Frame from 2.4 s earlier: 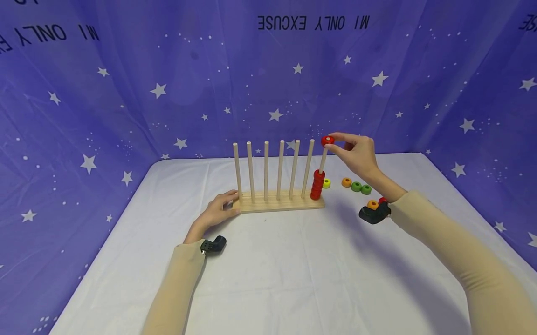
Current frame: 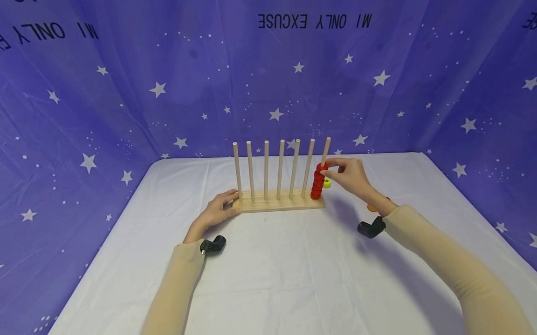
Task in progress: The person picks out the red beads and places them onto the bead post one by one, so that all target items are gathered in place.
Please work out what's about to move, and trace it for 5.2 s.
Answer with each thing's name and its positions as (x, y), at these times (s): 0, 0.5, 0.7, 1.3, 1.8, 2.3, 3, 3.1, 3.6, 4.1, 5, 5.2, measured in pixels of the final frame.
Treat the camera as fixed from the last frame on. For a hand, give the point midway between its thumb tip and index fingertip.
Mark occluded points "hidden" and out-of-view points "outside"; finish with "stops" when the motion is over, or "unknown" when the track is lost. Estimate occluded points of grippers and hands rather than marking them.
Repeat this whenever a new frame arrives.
red bead: (385, 210) (385, 210) (385, 210) (385, 210) (385, 210) (385, 210) (385, 210) (385, 210) (385, 210) (385, 210) (379, 194) (377, 187)
right hand: (323, 168) (323, 171) (325, 174) (345, 177) (365, 184) (386, 195) (387, 209) (386, 210) (385, 212) (386, 211) (379, 194) (376, 188)

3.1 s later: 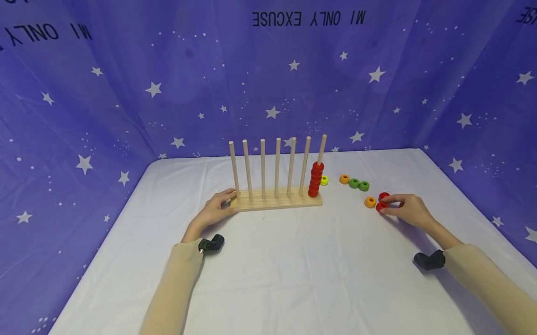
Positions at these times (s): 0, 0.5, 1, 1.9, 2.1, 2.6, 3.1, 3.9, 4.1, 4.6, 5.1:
red bead: (381, 207) (381, 207) (381, 206) (376, 190) (373, 183) (364, 173) (354, 164) (343, 146) (341, 142) (336, 134) (329, 132)
right hand: (383, 206) (382, 208) (383, 208) (376, 191) (372, 185) (364, 175) (353, 165) (342, 146) (340, 143) (335, 135) (329, 132)

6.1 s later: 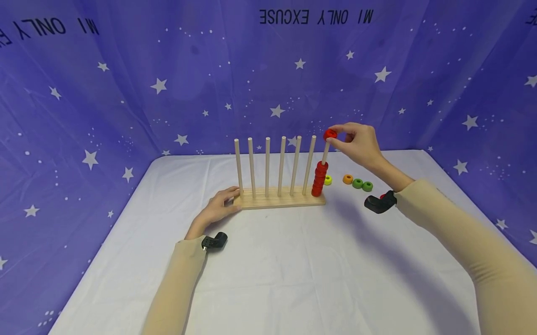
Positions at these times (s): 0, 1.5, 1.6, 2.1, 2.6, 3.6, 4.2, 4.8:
red bead: (331, 135) (328, 146) (327, 147) (326, 151) (325, 155) (324, 159) stops
right hand: (329, 135) (327, 146) (326, 148) (325, 152) (324, 156) (324, 161) (332, 165) (347, 170)

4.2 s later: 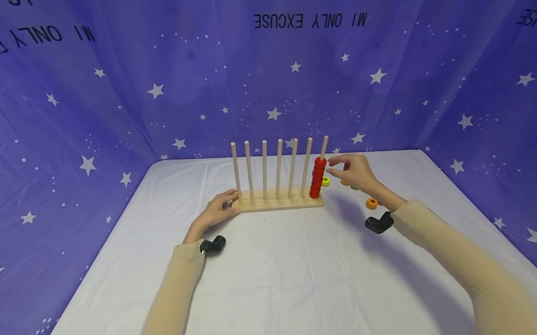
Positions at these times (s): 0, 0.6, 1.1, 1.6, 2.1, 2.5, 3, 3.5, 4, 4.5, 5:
red bead: (382, 200) (382, 200) (382, 200) (382, 200) (382, 200) (382, 200) (385, 200) (385, 199) (385, 192) (377, 186) (371, 176)
right hand: (328, 166) (344, 171) (357, 177) (370, 184) (381, 191) (385, 196) (386, 201) (385, 201) (382, 194) (375, 187) (370, 177)

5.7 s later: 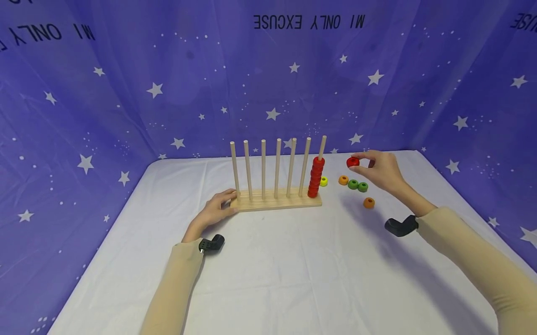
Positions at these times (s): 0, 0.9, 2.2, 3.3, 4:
red bead: (353, 162) (341, 140) (325, 138) (321, 152) (321, 155)
right hand: (353, 163) (340, 139) (324, 137) (321, 152) (320, 155)

